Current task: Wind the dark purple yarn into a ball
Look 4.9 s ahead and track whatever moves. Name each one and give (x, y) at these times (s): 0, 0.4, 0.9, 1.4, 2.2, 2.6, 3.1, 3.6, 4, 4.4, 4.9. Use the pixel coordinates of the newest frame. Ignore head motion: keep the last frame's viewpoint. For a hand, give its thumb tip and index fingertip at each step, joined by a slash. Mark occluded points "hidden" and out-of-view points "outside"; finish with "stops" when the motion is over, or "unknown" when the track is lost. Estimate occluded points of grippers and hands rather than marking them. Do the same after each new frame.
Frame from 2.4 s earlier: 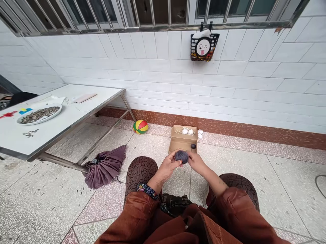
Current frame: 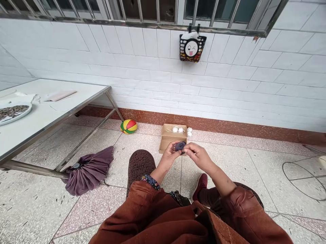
large dark purple yarn ball: (180, 147) (179, 152) (178, 150) (168, 149) (167, 149) (174, 155) (171, 153) (167, 148) (176, 158) (171, 156) (171, 153)
left hand: (182, 151)/(181, 142) (179, 156)/(180, 147) (181, 156)/(178, 148) (169, 152)/(168, 145) (169, 152)/(167, 145) (173, 160)/(174, 146) (173, 157)/(172, 147) (169, 151)/(167, 144) (176, 163)/(176, 147) (175, 161)/(174, 150) (173, 157)/(172, 147)
right hand: (184, 149)/(184, 152) (182, 151)/(183, 155) (182, 148)/(181, 151) (172, 162)/(171, 165) (172, 161)/(170, 164) (175, 144)/(175, 147) (172, 149)/(172, 152) (170, 163)/(170, 167) (179, 149)/(178, 152) (175, 158)/(174, 161) (174, 166)/(173, 169)

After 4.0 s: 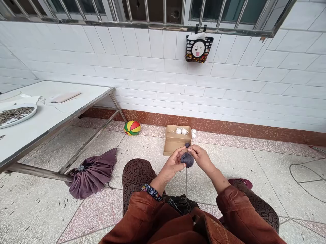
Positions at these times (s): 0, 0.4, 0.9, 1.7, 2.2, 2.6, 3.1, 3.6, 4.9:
large dark purple yarn ball: (187, 160) (181, 157) (181, 154) (175, 154) (184, 158) (177, 154) (182, 157) (182, 163) (188, 166)
left hand: (187, 165)/(186, 149) (185, 163)/(183, 152) (184, 158)/(181, 149) (178, 158)/(173, 148) (184, 163)/(180, 147) (179, 159)/(174, 147) (181, 162)/(179, 147) (185, 168)/(184, 155) (187, 166)/(188, 155)
right hand: (189, 150)/(187, 154) (185, 160)/(184, 162) (185, 168)/(184, 171) (180, 176)/(179, 180) (186, 149)/(185, 153) (180, 168)/(180, 172) (184, 157)/(184, 161) (185, 160)/(183, 163) (191, 158)/(190, 162)

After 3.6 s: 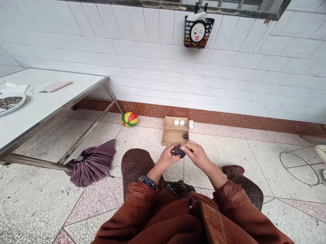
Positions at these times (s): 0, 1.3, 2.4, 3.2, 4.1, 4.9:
large dark purple yarn ball: (179, 151) (185, 153) (186, 156) (186, 158) (181, 152) (178, 149)
left hand: (181, 156)/(181, 144) (184, 154)/(185, 144) (187, 159)/(184, 146) (187, 163)/(185, 145) (183, 157)/(180, 143) (181, 154)/(177, 142)
right hand: (182, 148)/(180, 151) (187, 146)/(186, 150) (186, 145)/(187, 149) (187, 147)/(186, 151) (183, 153)/(183, 157) (183, 150)/(182, 154)

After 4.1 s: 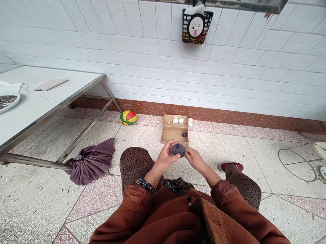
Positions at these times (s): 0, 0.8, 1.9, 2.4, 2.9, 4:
large dark purple yarn ball: (179, 150) (176, 148) (171, 147) (181, 152) (182, 157) (179, 153)
left hand: (181, 155)/(178, 141) (179, 152)/(175, 140) (174, 150)/(168, 140) (182, 158)/(178, 140) (184, 163)/(181, 143) (182, 158)/(176, 140)
right hand: (181, 151)/(181, 155) (181, 148)/(180, 153) (174, 173)/(175, 177) (183, 154)/(182, 158) (188, 146)/(186, 149) (181, 164)/(181, 168)

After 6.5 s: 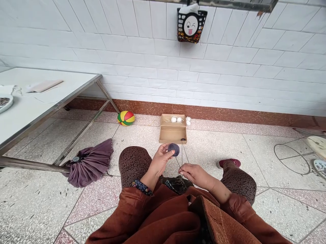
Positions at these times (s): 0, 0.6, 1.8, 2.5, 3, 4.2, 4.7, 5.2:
large dark purple yarn ball: (173, 150) (176, 152) (175, 145) (176, 137) (182, 145) (179, 145) (182, 146) (190, 156)
left hand: (175, 151)/(171, 144) (177, 154)/(176, 147) (179, 149)/(174, 139) (178, 139)/(173, 130) (182, 148)/(180, 133) (182, 147)/(176, 136) (183, 149)/(179, 136) (189, 162)/(189, 142)
right hand: (181, 172)/(180, 175) (179, 159)/(179, 164) (181, 174)/(180, 178) (177, 157)/(177, 160) (185, 138)/(183, 141) (182, 157)/(180, 158) (184, 156)/(183, 159) (192, 146)/(189, 149)

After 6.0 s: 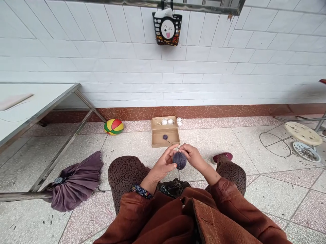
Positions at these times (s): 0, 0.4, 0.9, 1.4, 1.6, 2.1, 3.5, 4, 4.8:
large dark purple yarn ball: (179, 160) (171, 150) (177, 158) (175, 155) (172, 151) (176, 159) (175, 161) (172, 159) (174, 159)
left hand: (177, 165)/(179, 146) (174, 155)/(171, 145) (176, 160)/(178, 146) (173, 156)/(175, 147) (172, 155)/(171, 144) (176, 164)/(173, 147) (176, 167)/(174, 148) (176, 165)/(174, 150) (177, 165)/(176, 150)
right hand: (179, 149)/(179, 153) (177, 163)/(177, 166) (180, 150)/(180, 154) (178, 158)/(178, 161) (178, 163)/(177, 166) (178, 150)/(178, 154) (177, 152)/(177, 156) (176, 160)/(176, 162) (179, 152)/(177, 154)

